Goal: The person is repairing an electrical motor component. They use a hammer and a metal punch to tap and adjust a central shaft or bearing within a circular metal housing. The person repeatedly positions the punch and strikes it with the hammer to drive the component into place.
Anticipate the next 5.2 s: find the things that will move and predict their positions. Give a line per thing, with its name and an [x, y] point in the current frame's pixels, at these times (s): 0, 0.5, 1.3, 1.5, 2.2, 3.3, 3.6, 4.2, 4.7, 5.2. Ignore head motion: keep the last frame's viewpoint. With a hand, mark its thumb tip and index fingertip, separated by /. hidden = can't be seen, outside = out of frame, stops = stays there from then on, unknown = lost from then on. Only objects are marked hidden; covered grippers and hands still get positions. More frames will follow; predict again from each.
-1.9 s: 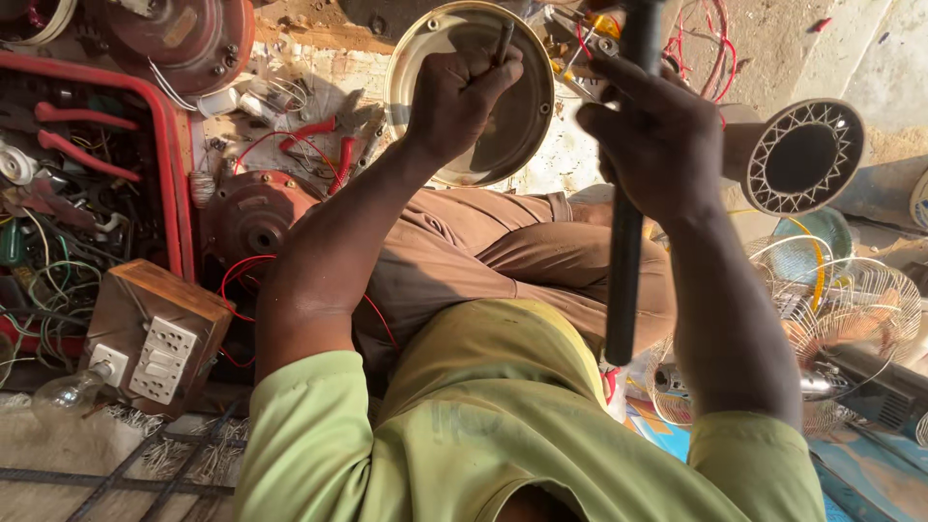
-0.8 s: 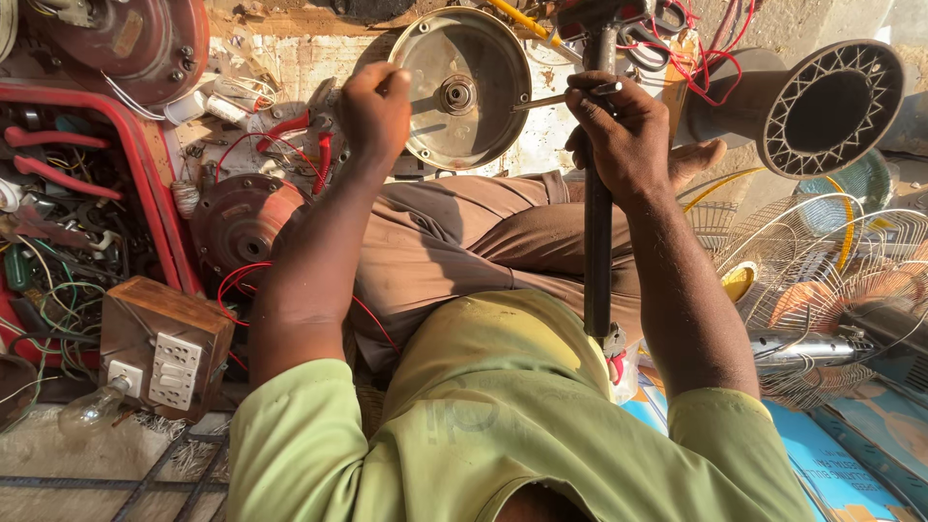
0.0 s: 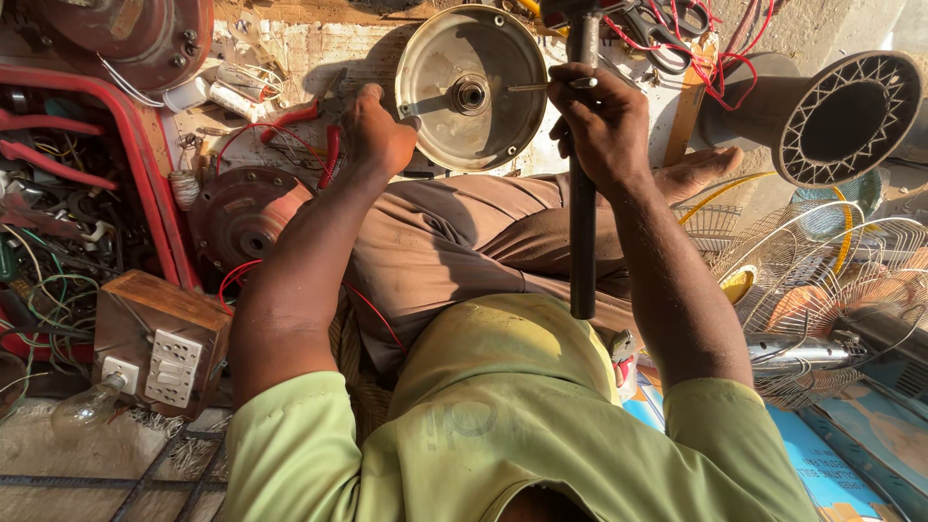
black-handled hammer: [583, 145] [566, 157] [660, 173] [644, 214] [736, 200] [701, 174] [737, 184] [716, 193] [650, 182] [585, 177]
thin metal punch rod: [548, 87] [536, 85] [485, 70] [504, 79] [471, 38] [685, 46] [704, 87] [690, 123] [622, 115] [566, 101]
round silver metal motor housing: [470, 88] [474, 85] [462, 80] [469, 81] [443, 107] [458, 140] [468, 156] [490, 168] [478, 167] [475, 156]
short hollow steel shaft: [471, 96] [494, 102] hidden hidden hidden [449, 137] [462, 147] [482, 158] [478, 171] [479, 155]
left hand: [411, 123]/[382, 86] [514, 97]/[522, 56] [516, 75]/[515, 58] [529, 85]/[529, 70] [480, 53]/[469, 76] [485, 61]/[477, 65] [487, 68]/[472, 82] [504, 73]/[497, 89] [549, 114]/[535, 118] [544, 134]/[535, 82]
right hand: [555, 90]/[551, 76] [526, 93]/[521, 79] [634, 144]/[685, 53] [602, 176]/[640, 85] [690, 190]/[761, 96] [739, 37]/[731, 34] [798, 78]/[782, 74] [742, 116]/[742, 117] [659, 95]/[658, 101] [564, 97]/[565, 91]

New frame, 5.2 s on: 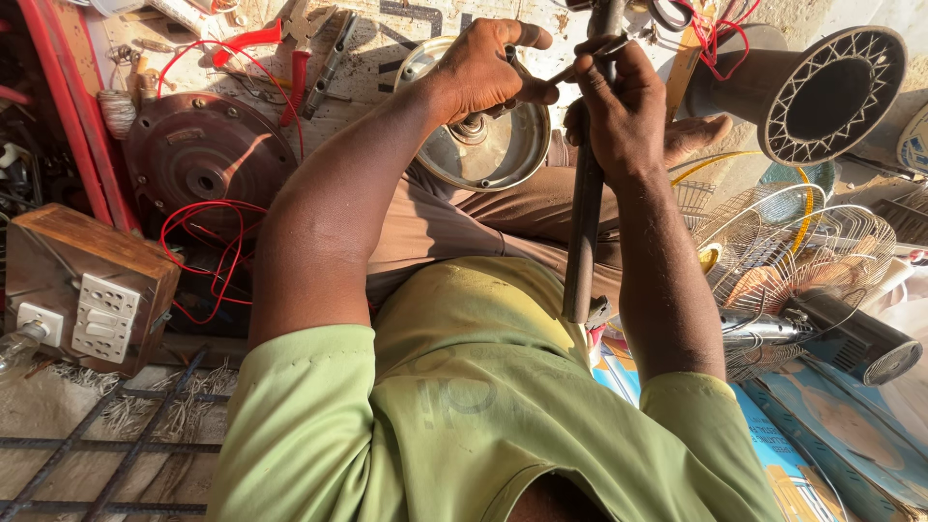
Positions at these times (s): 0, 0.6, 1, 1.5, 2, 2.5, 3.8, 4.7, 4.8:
black-handled hammer: [592, 152] [588, 147] [739, 174] [907, 375] [639, 133] [617, 119] [908, 232] [608, 143] [622, 146]
thin metal punch rod: [583, 65] [572, 62] [559, 30] [546, 18] [563, 14] [582, 16] [567, 22] [562, 36] [578, 35]
round silver metal motor housing: [471, 116] [476, 106] [494, 44] [482, 53] [485, 54] [484, 64] [470, 62] [467, 87] [466, 90]
short hollow steel shaft: [477, 115] [513, 70] [511, 41] [504, 32] [511, 31] [509, 37] [499, 52] hidden hidden
left hand: [551, 100]/[546, 39] [540, 99]/[544, 88] [564, 54]/[571, 29] [554, 38]/[555, 17] [567, 43]/[563, 27] [575, 61]/[576, 10] [557, 47]/[556, 29] [557, 86]/[558, 78] [552, 81]/[529, 77]
right hand: [583, 60]/[582, 54] [571, 73]/[579, 47] [710, 153]/[805, 54] [907, 257]/[881, 253] [589, 53]/outside [600, 0]/outside [804, 219]/[843, 164] [558, 57]/[561, 27] [573, 49]/[566, 42]

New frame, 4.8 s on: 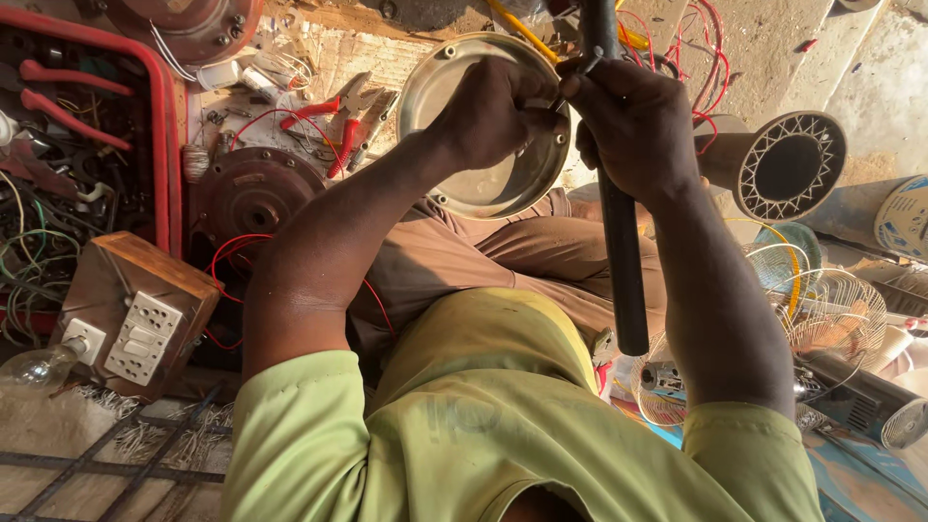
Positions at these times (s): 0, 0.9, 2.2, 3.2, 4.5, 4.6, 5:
black-handled hammer: [615, 167] [592, 178] [652, 198] [686, 217] [551, 186] [553, 183] [547, 200]
thin metal punch rod: [574, 81] [564, 109] [541, 92] hidden [294, 43] [285, 43] [303, 63]
round silver metal motor housing: [483, 125] [475, 137] [481, 112] [466, 17] stops
short hollow steel shaft: hidden [506, 105] [497, 101] [503, 42] [331, 60] [323, 62] [335, 81]
left hand: [554, 120]/[535, 118] [547, 148]/[544, 112] [539, 114]/[543, 98] [540, 41]/[556, 45] [304, 38]/[290, 67] [298, 45]/[287, 67] [306, 59]/[318, 64]
right hand: [570, 89]/[564, 85] [576, 102]/[571, 100] [627, 170]/[658, 97] [664, 203]/[668, 162] [535, 158]/[543, 100] [528, 159]/[533, 100] [527, 170]/[530, 117]

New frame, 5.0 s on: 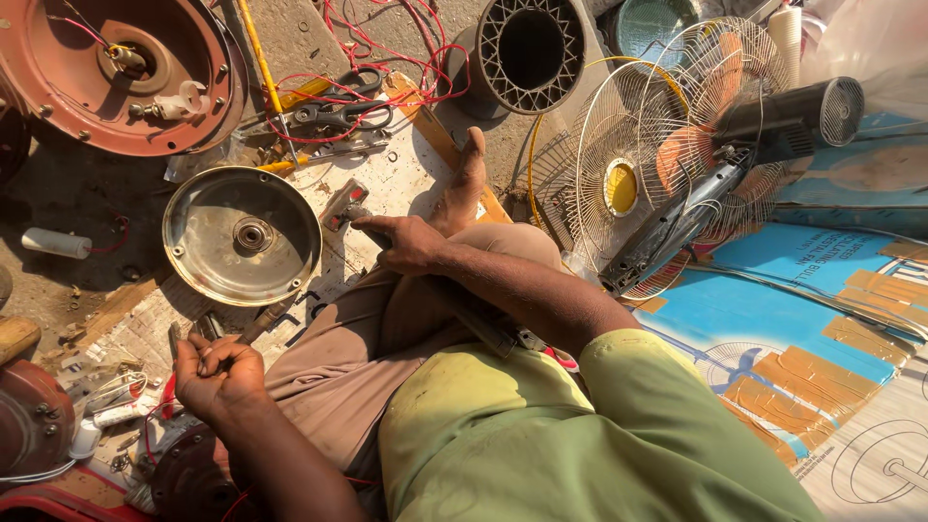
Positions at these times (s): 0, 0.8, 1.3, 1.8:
black-handled hammer: [418, 268] [467, 251] stops
round silver metal motor housing: [242, 236] [296, 213] [270, 273] [300, 336]
left hand: [177, 340]/[188, 334] [215, 370]/[224, 357] [165, 372]/[176, 350] [241, 387]/[218, 363]
right hand: [391, 258]/[356, 223] [345, 222]/[353, 228] [372, 253]/[369, 261] [385, 300]/[367, 297]

